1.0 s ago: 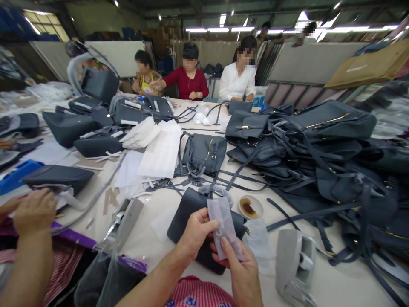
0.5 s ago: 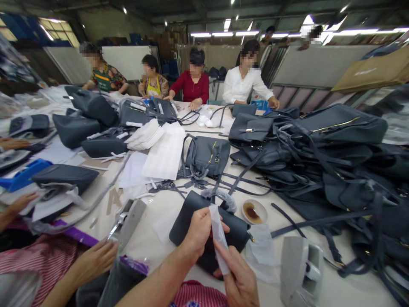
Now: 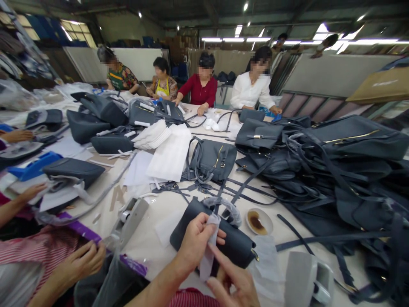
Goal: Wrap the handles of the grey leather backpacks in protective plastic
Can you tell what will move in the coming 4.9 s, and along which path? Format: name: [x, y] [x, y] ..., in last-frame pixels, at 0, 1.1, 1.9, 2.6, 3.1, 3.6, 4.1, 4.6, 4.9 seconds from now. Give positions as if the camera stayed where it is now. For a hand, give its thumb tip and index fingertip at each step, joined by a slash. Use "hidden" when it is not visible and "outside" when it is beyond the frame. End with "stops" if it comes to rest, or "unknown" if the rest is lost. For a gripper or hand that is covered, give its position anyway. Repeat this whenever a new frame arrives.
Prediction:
grey leather backpack: [211, 239] [201, 249] [220, 235] [223, 231] [218, 231] [213, 241] [202, 241] [204, 243] [204, 246]
translucent plastic wrap strip: [210, 246] [207, 233] [214, 240] [211, 233] [208, 231] [214, 217] [214, 219] [212, 224] [210, 230]
piece of clear tape: hidden hidden hidden outside [287, 286] [249, 252] [213, 219] [213, 222] [212, 227]
left hand: [219, 222]/[215, 227] [209, 231]/[206, 232] [222, 226]/[217, 232] [218, 217]/[211, 217] [219, 217]/[212, 213] [214, 218]/[215, 222] [212, 224]/[218, 232] [210, 224]/[216, 226] [208, 232]/[213, 232]
right hand: [213, 271]/[210, 244] [209, 229]/[212, 236] [218, 219]/[213, 221] outside unknown

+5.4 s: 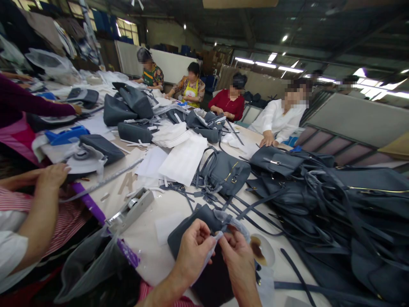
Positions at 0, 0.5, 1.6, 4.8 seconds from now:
translucent plastic wrap strip: [211, 247] [205, 264] [206, 261] hidden
left hand: [217, 238]/[209, 238] [215, 245]/[206, 237] [216, 238]/[214, 250] unknown

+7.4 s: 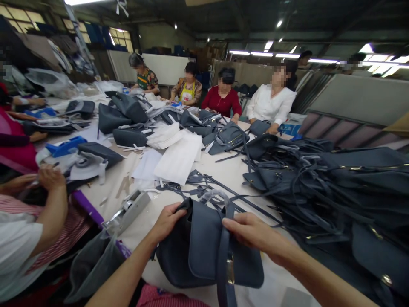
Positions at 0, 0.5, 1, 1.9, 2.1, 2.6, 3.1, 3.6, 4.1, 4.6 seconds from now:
grey leather backpack: [208, 246] [208, 257] [205, 242] [187, 257] [187, 256] [187, 254] [183, 255] [182, 253] [188, 246] [183, 242]
left hand: [188, 211]/[189, 213] [188, 215]/[188, 217] [185, 209]/[187, 209] [177, 284]/[182, 286] [177, 290]/[181, 292] [167, 266]/[170, 277] [168, 275]/[158, 282] [166, 260]/[167, 276] [133, 253]/[129, 260] [125, 263]/[133, 265]
right hand: [222, 220]/[236, 237] [292, 145]/[268, 161] [234, 260]/[224, 260] [204, 253]/[201, 251] [203, 253]/[201, 249] [200, 253]/[201, 243] [199, 251]/[198, 242] [196, 255]/[195, 247] [201, 244]/[204, 235] [221, 219]/[211, 211]

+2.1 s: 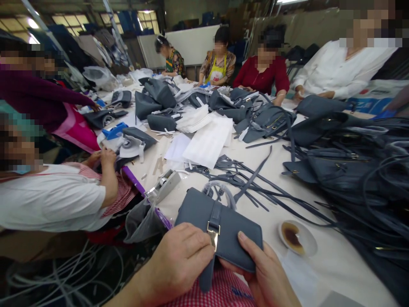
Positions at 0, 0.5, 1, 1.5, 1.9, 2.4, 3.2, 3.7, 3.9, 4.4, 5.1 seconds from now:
grey leather backpack: [219, 230] [218, 229] [215, 228] [214, 227] [219, 222] [214, 218] [215, 211] [217, 207] [216, 210] [215, 215] [214, 213]
left hand: [212, 255]/[214, 257] [200, 234]/[203, 243] [202, 241]/[194, 244] [199, 229]/[200, 242] [170, 218]/[167, 223] [164, 225]/[170, 228] [168, 217]/[175, 207] [196, 212]/[199, 208] [196, 220]/[201, 218] [211, 232]/[216, 231] [212, 233]/[212, 239]
right hand: [236, 230]/[232, 227] [233, 230]/[231, 223] [232, 229]/[228, 221] [228, 231]/[225, 224] [234, 222]/[236, 215] [256, 203]/[245, 194] [264, 193]/[252, 184] [212, 230]/[206, 226] [220, 214]/[216, 214] stops

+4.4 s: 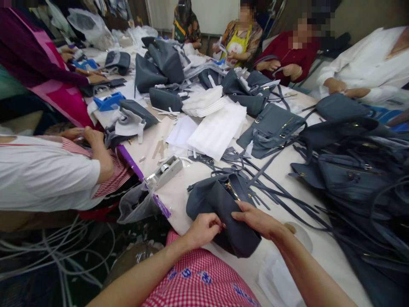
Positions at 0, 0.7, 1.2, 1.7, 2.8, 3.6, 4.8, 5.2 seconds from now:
grey leather backpack: [224, 213] [224, 211] [228, 212] [231, 212] [235, 213] [237, 211] [232, 212] [229, 213]
left hand: [216, 228]/[222, 229] [219, 232]/[220, 239] [187, 219]/[196, 219] [253, 252]/[248, 246] [254, 232]/[261, 238] [266, 230]/[271, 233] [262, 236]/[264, 244] [260, 231]/[260, 239]
right hand: [232, 218]/[228, 214] [232, 216]/[227, 210] [245, 198]/[234, 205] [271, 242]/[260, 238] [266, 225]/[261, 219] [269, 231]/[270, 233] [278, 239]/[274, 249] [279, 250]/[273, 246]

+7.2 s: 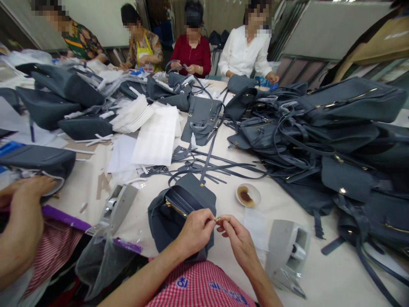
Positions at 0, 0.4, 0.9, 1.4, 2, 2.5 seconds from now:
grey leather backpack: [181, 215] [181, 217] [182, 214] [199, 205] [203, 206] [207, 216]
left hand: [212, 222]/[214, 229] [210, 221]/[213, 228] [205, 226]/[213, 217] [177, 215]/[184, 211] [197, 225]/[199, 212] [212, 251]/[213, 233]
right hand: [223, 221]/[217, 223] [225, 220]/[223, 222] [209, 195]/[208, 194] [229, 196]/[216, 195] [234, 202]/[221, 193] [236, 208]/[225, 196]

